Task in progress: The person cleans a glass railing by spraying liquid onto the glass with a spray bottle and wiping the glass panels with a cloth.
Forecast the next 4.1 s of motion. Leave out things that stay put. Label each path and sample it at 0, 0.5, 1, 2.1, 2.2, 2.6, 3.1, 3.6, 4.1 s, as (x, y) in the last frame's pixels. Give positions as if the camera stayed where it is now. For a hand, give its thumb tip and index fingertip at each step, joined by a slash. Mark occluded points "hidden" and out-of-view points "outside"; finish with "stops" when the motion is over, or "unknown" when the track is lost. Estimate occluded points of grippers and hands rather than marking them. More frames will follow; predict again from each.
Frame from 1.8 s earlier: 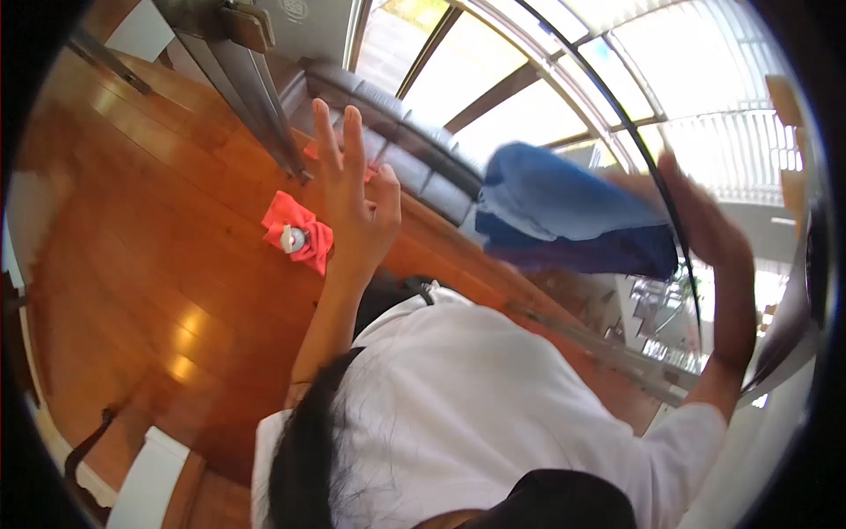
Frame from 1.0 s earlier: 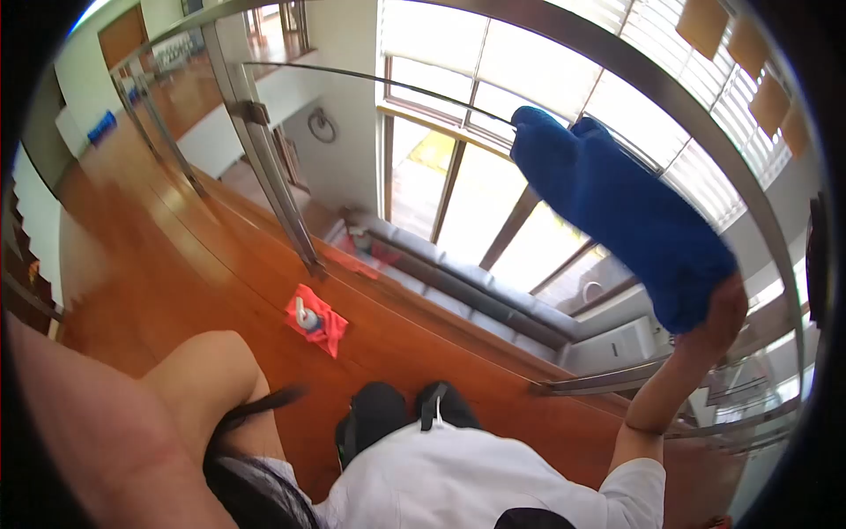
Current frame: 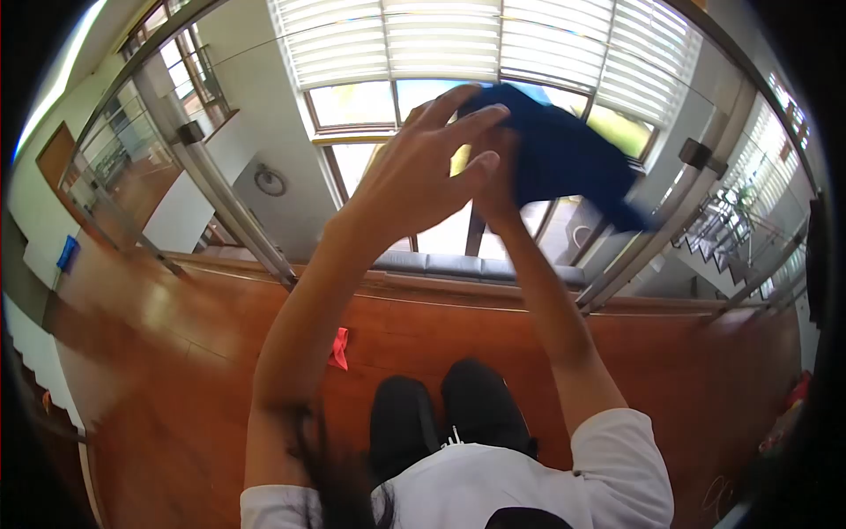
blue microfiber cloth: (562, 152) (572, 157) (452, 244) (522, 341) (526, 327) (503, 241) (323, 302) (505, 320) (565, 416)
coral red cloth: (340, 348) (340, 348) (340, 348) (340, 348) (340, 348) (340, 348) (340, 348) (312, 336) (391, 341)
spray bottle of blue cleaner: (300, 335) (300, 335) (300, 335) (300, 335) (300, 335) (300, 335) (295, 327) (303, 334) (392, 344)
left hand: (488, 162)/(490, 109) (588, 163)/(586, 113) (427, 263)/(461, 265) (518, 362)/(522, 321) (481, 374)/(478, 323) (315, 346)/(290, 352) (309, 327)/(287, 321) (319, 336)/(307, 330) (404, 349)/(398, 343)
right hand: (465, 149)/(466, 120) (564, 159)/(562, 125) (451, 265)/(442, 251) (537, 323)/(515, 328) (543, 301)/(530, 305) (464, 256)/(480, 245) (331, 300)/(325, 291) (521, 321)/(525, 320) (578, 428)/(579, 426)

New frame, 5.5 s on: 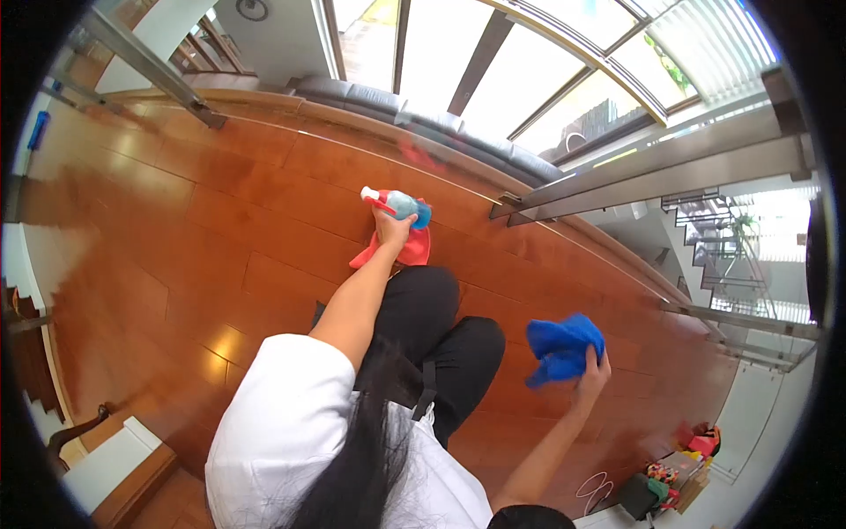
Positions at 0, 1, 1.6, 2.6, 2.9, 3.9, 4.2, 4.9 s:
blue microfiber cloth: (564, 346) (429, 194) (476, 186) (529, 321) (568, 355) (549, 341) (563, 346) (608, 362)
coral red cloth: (400, 246) (334, 228) (338, 231) (370, 216) (434, 227) (523, 337) (548, 322) (565, 304)
spray bottle of blue cleaner: (399, 206) (332, 213) (339, 216) (411, 230) (456, 237) (541, 303) (577, 286) (603, 312)
left hand: (412, 214)/(380, 200) (340, 229)/(316, 202) (350, 228)/(336, 213) (399, 240)/(394, 211) (447, 254)/(448, 222) (549, 325)/(539, 289) (591, 312)/(558, 261) (591, 334)/(604, 295)
right hand: (592, 345)/(592, 335) (449, 192)/(443, 185) (499, 200)/(490, 181) (562, 357)/(559, 349) (570, 362)/(574, 370) (549, 345)/(559, 344) (549, 365)/(553, 357) (628, 346)/(626, 332)

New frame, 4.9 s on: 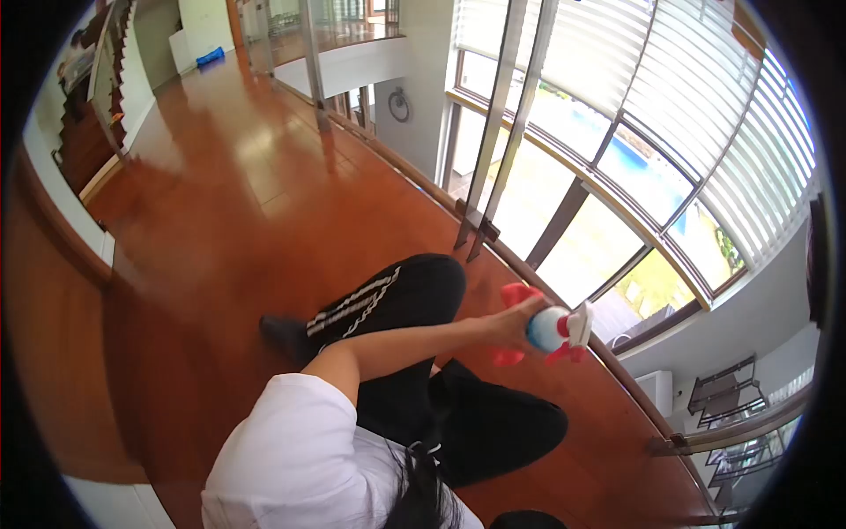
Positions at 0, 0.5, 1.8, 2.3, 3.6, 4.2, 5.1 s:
blue microfiber cloth: (557, 407) (610, 367) (493, 41) (441, 33) (492, 227) (529, 375) (500, 382)
coral red cloth: (517, 317) (489, 331) (423, 166) (416, 178) (434, 182) (518, 296) (518, 296)
spray bottle of blue cleaner: (555, 331) (523, 313) (394, 180) (397, 185) (441, 179) (528, 331) (556, 250)
left hand: (539, 355)/(556, 307) (518, 332)/(525, 307) (413, 184)/(387, 176) (413, 192)/(385, 183) (456, 199)/(435, 165) (522, 346)/(539, 317) (559, 273)/(569, 235)
right hand: (591, 408)/(593, 404) (656, 273)/(663, 280) (477, 44)/(486, 29) (451, 33)/(445, 10) (504, 217)/(515, 227) (529, 373)/(528, 382) (516, 364)/(504, 362)

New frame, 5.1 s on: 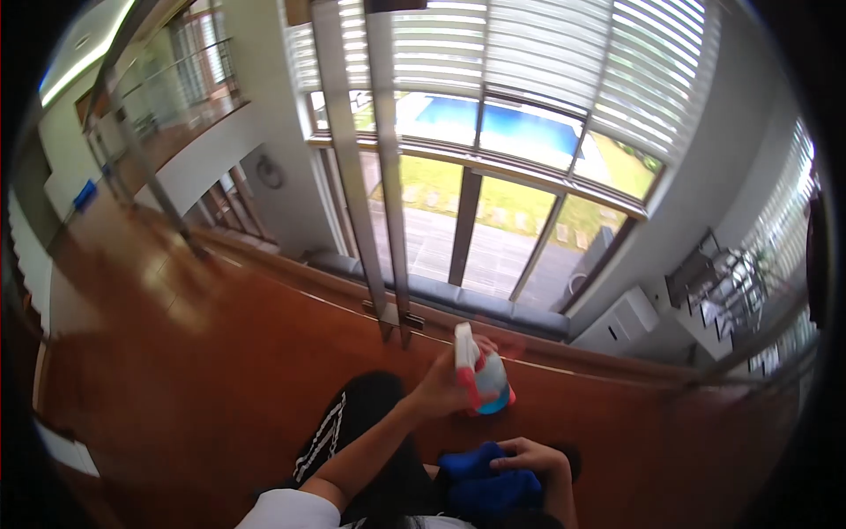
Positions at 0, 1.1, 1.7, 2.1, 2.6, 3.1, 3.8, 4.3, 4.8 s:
blue microfiber cloth: (486, 481) (485, 437) (567, 427) (579, 479) (591, 490) (559, 470) (559, 470) (509, 413) (449, 187)
coral red cloth: (502, 391) (498, 397) (616, 415) (636, 464) stops
spray bottle of blue cleaner: (484, 377) (432, 377) (515, 419) (524, 418) (532, 437) (548, 423) (602, 435) (612, 404) (611, 294)
left hand: (497, 398)/(493, 354) (444, 349)/(447, 328) (540, 397)/(542, 365) (541, 396)/(538, 369) (534, 436)/(561, 416) (567, 401)/(571, 380) (559, 409)/(557, 394) (514, 380)/(514, 375) (448, 181)/(360, 146)
right hand: (492, 466)/(481, 460) (505, 412)/(508, 398) (585, 445)/(598, 426) (597, 484)/(608, 475) (612, 492)/(609, 490) (564, 469)/(581, 428) (624, 431)/(609, 413) (628, 390)/(645, 350) (582, 270)/(621, 210)

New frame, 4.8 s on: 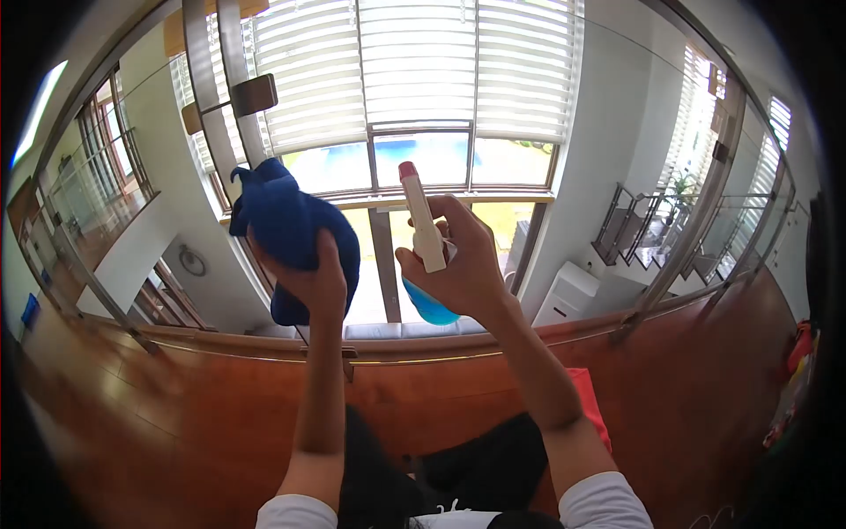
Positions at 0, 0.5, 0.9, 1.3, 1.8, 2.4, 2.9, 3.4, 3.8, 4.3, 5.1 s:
blue microfiber cloth: (293, 235) (328, 226) (353, 251) (415, 240) (466, 227) (449, 236) (454, 251) (438, 263) (454, 290) (421, 303) (438, 423)
spray bottle of blue cleaner: (430, 264) (438, 313) (520, 275) (623, 237) (628, 287) (610, 315) (591, 367) (527, 380) (607, 417) (592, 408) (592, 408)
left hand: (313, 231)/(256, 224) (346, 198)/(316, 180) (392, 249)/(367, 232) (441, 259)/(440, 229) (468, 243)/(461, 208) (450, 246)/(434, 207) (454, 258)/(442, 220) (433, 264)/(413, 227) (429, 273)/(403, 239) (368, 287)/(382, 281) (394, 410)/(404, 406)
right hand: (402, 257)/(416, 211) (415, 303)/(423, 273) (513, 264)/(528, 233) (630, 208)/(637, 184) (624, 270)/(633, 251) (616, 299)/(625, 286) (581, 361)/(591, 342) (519, 380)/(523, 360) (613, 405)/(633, 398) (519, 386)/(520, 364) (499, 393)/(464, 393)

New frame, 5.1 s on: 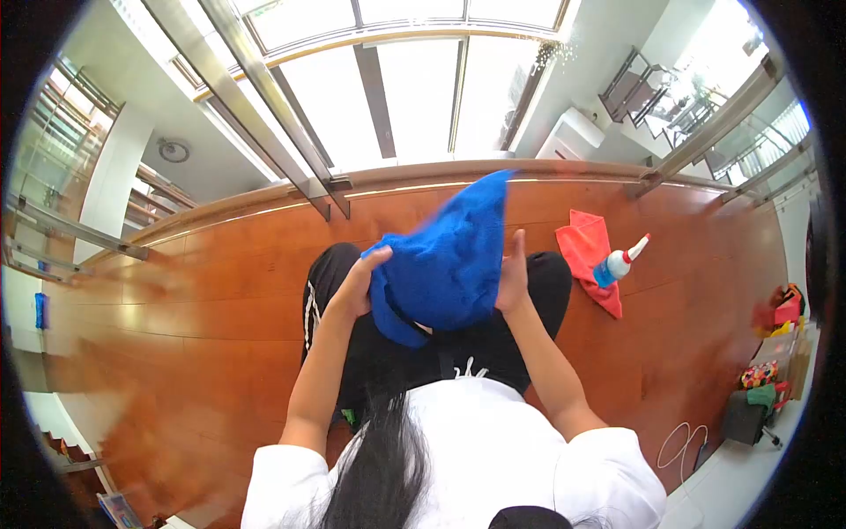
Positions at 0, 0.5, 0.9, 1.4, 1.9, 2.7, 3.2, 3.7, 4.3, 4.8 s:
blue microfiber cloth: (443, 264) (430, 149) (444, 65) hidden outside (332, 38) outside (451, 182) (487, 116) (535, 30)
left hand: (389, 250)/(402, 245) (309, 133)/(306, 134) (260, 57)/(236, 50) unknown
right hand: (515, 229)/(473, 226) (563, 105)/(562, 124) (632, 23)/(648, 41) unknown

